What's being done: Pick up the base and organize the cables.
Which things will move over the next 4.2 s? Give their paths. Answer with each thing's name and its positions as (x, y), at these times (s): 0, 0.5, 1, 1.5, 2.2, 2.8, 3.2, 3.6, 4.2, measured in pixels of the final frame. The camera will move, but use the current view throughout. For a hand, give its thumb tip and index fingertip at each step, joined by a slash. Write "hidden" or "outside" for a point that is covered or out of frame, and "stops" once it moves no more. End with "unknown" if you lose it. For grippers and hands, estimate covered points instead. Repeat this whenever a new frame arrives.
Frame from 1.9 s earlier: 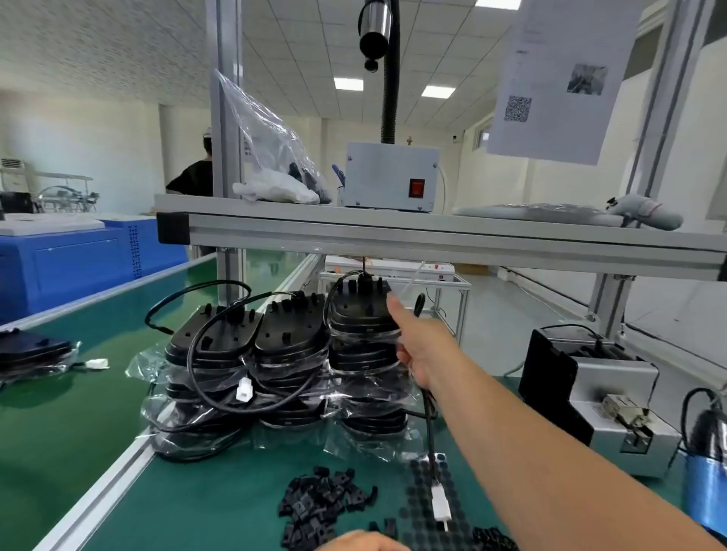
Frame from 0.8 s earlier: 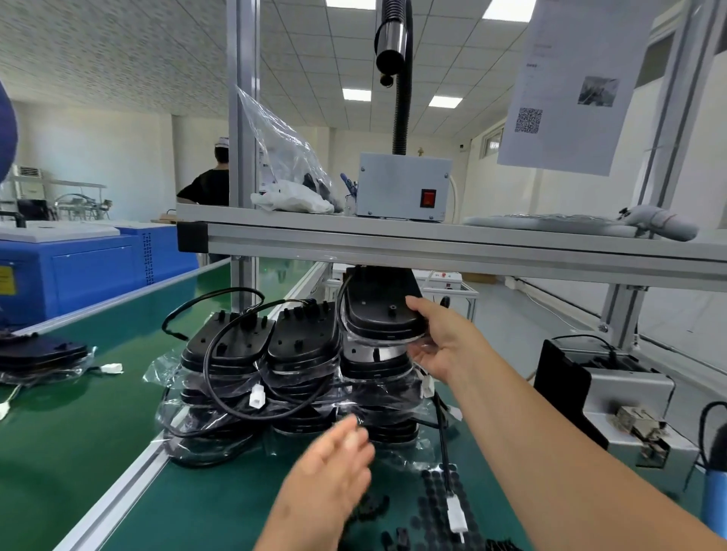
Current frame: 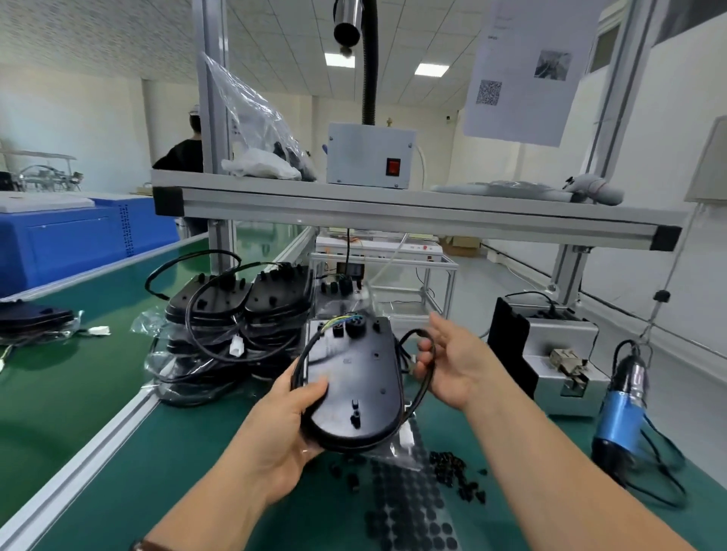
black plastic base: (353, 384) (341, 544) outside outside (325, 547) stops
black cable with white connector: (427, 369) (466, 501) outside outside (344, 282) (252, 257) (252, 243) (269, 254) (278, 253)
left hand: (327, 381)/(331, 356) (309, 531)/(309, 480) (293, 539)/(270, 498) (255, 533)/(269, 482) (278, 319)/(277, 280) (300, 247)/(306, 247) (300, 230)/(302, 232) (310, 255)/(323, 240) (302, 255)/(306, 232)
right hand: (425, 313)/(422, 331) (456, 403)/(441, 395) (508, 495)/(483, 472) outside/(478, 523) (438, 297)/(420, 289) (385, 319)/(367, 320) (373, 331)/(348, 353) (456, 278)/(437, 298) (505, 307)/(485, 323)

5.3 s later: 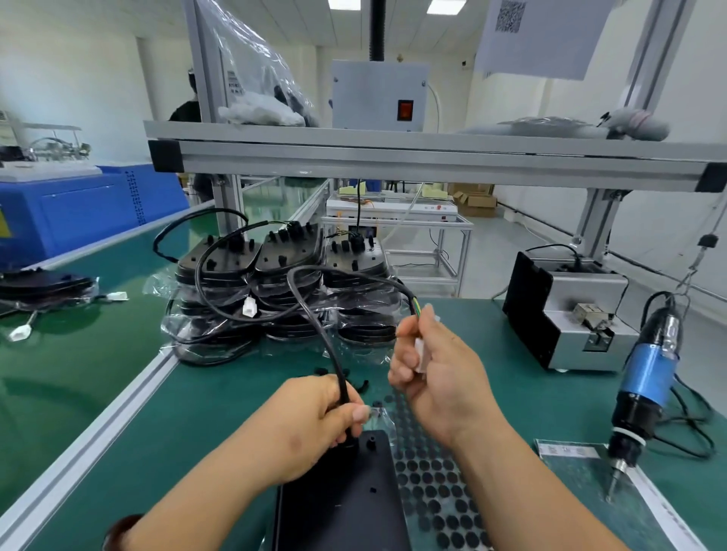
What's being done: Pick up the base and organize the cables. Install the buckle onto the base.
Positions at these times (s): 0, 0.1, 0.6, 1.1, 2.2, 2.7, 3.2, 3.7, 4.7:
black cable with white connector: (298, 273) (286, 270) (192, 326) (231, 335) (233, 377) (237, 380) (237, 380) (236, 379) (231, 385)
small black plastic buckle: hidden hidden hidden hidden hidden (337, 379) (332, 389) (328, 388) (325, 417)
left hand: (364, 404)/(360, 423) (367, 401)/(356, 416) (396, 312)/(393, 315) (361, 480)/(364, 394) (330, 435)/(342, 411) (343, 394)/(345, 398) (330, 403)/(335, 412) (327, 403)/(334, 410) (314, 435)/(318, 437)
right hand: (421, 302)/(398, 332) (427, 301)/(404, 331) (402, 296)/(416, 345) (379, 313)/(380, 349) (370, 375)/(370, 379) (335, 369)/(331, 367) (330, 377)/(328, 373) (332, 376)/(321, 376) (321, 407)/(319, 412)

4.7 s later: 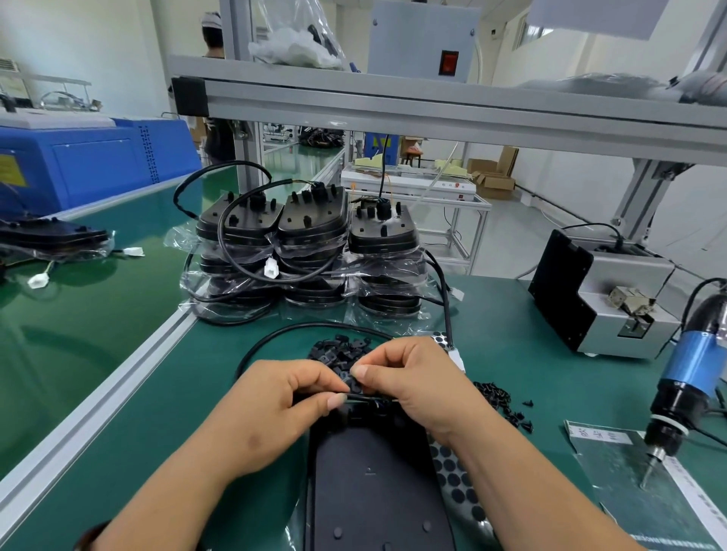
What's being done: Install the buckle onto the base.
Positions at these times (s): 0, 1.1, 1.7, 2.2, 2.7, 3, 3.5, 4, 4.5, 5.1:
small black plastic buckle: (354, 383) (357, 381) (358, 381) (354, 385) (352, 377) (349, 376) (346, 371) (349, 369) (348, 369) (352, 378)
left hand: (342, 400)/(348, 402) (349, 399)/(352, 384) (354, 392)/(353, 385) (351, 400)/(348, 396) (358, 384)/(347, 393) (357, 388)/(348, 396) (357, 386)/(354, 355) (352, 382)/(363, 351) (350, 385)/(360, 341) (347, 390)/(340, 344)
right hand: (350, 372)/(349, 377) (352, 370)/(354, 373) (353, 368)/(355, 371) (346, 377)/(346, 377) (350, 382)/(349, 367) (353, 371)/(344, 380) (350, 373)/(349, 379) (349, 373)/(345, 368) (354, 374)/(331, 350) (354, 378)/(351, 377)

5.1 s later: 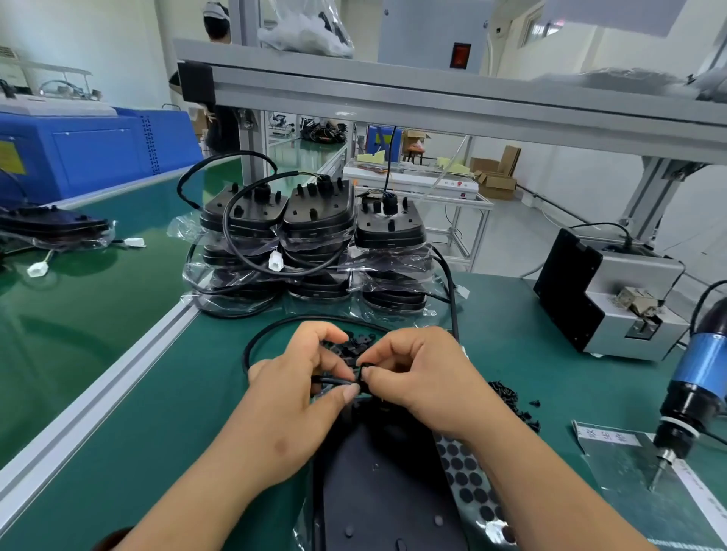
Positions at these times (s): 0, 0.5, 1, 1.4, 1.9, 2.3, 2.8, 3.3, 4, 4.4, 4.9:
black cable with white connector: (264, 332) (256, 330) (256, 331) (258, 332) (264, 333) (267, 334) (273, 340) stops
small black plastic buckle: (360, 374) (358, 376) (359, 376) (362, 375) (364, 376) (362, 377) (361, 381) (363, 383) (366, 384) (370, 388) (372, 388)
left hand: (355, 386)/(349, 339) (353, 384)/(346, 343) (353, 382)/(342, 339) (349, 379)/(344, 342) (365, 389)/(355, 350) (361, 386)/(352, 352) (358, 384)/(362, 353) (355, 390)/(360, 370) (355, 390)/(366, 375) (356, 387)/(369, 380) (356, 387)/(368, 382)
right hand: (362, 374)/(359, 373) (356, 377)/(349, 378) (355, 372)/(353, 372) (359, 369)/(355, 372) (354, 370)/(356, 373) (356, 367)/(360, 377) (359, 376)/(359, 379) (373, 393)/(359, 381) (377, 381)/(360, 385) (379, 385)/(368, 393) (383, 389)/(367, 389)

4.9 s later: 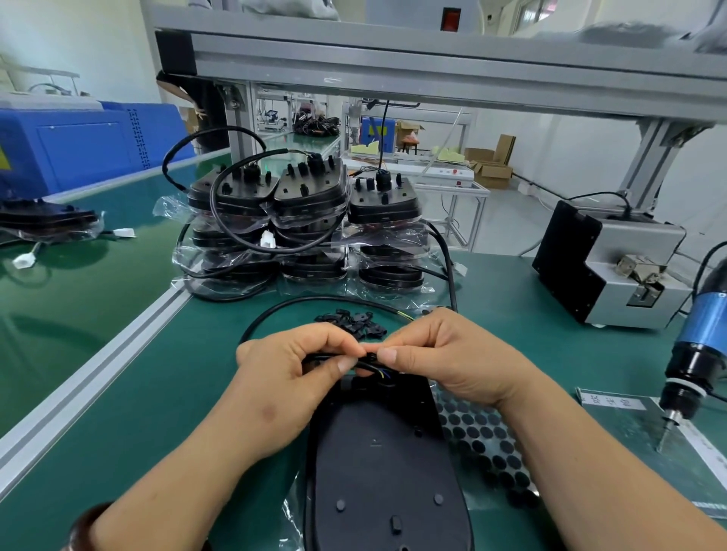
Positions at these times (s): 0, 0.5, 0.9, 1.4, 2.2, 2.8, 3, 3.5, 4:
black cable with white connector: (266, 314) (265, 313) (263, 314) (261, 314) (257, 312) (240, 311) stops
small black plastic buckle: (369, 358) (367, 359) (366, 361) (360, 360) (361, 344) stops
left hand: (352, 356)/(364, 349) (356, 356)/(363, 345) (354, 355)/(369, 350) (352, 353)/(357, 346) (348, 354)/(332, 338) (356, 354)/(348, 327) (354, 354)/(351, 329) (355, 356)/(354, 331) (359, 349)/(363, 354)
right hand: (380, 357)/(364, 360) (373, 352)/(414, 378) (365, 347)/(358, 361) (358, 353)/(335, 345) (361, 344)/(353, 344) (358, 356)/(357, 349) (358, 357)/(367, 348) (355, 349)/(355, 350) (354, 355)/(352, 349)

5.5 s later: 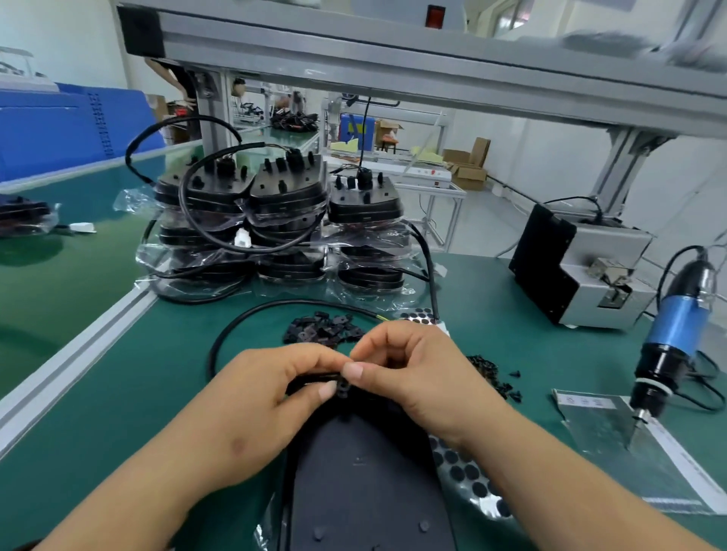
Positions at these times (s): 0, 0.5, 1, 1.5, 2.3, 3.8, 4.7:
left hand: (339, 383)/(367, 369) (350, 404)/(368, 373) (348, 420)/(368, 361) (343, 411)/(367, 360) (346, 398)/(360, 357) (342, 392)/(353, 340) (348, 358)/(354, 366)
right hand: (342, 373)/(348, 370) (476, 321)/(475, 327) (515, 369)/(510, 368) (350, 385)/(356, 388) (335, 389)/(343, 396) (331, 386)/(339, 377) (341, 364)/(354, 358)

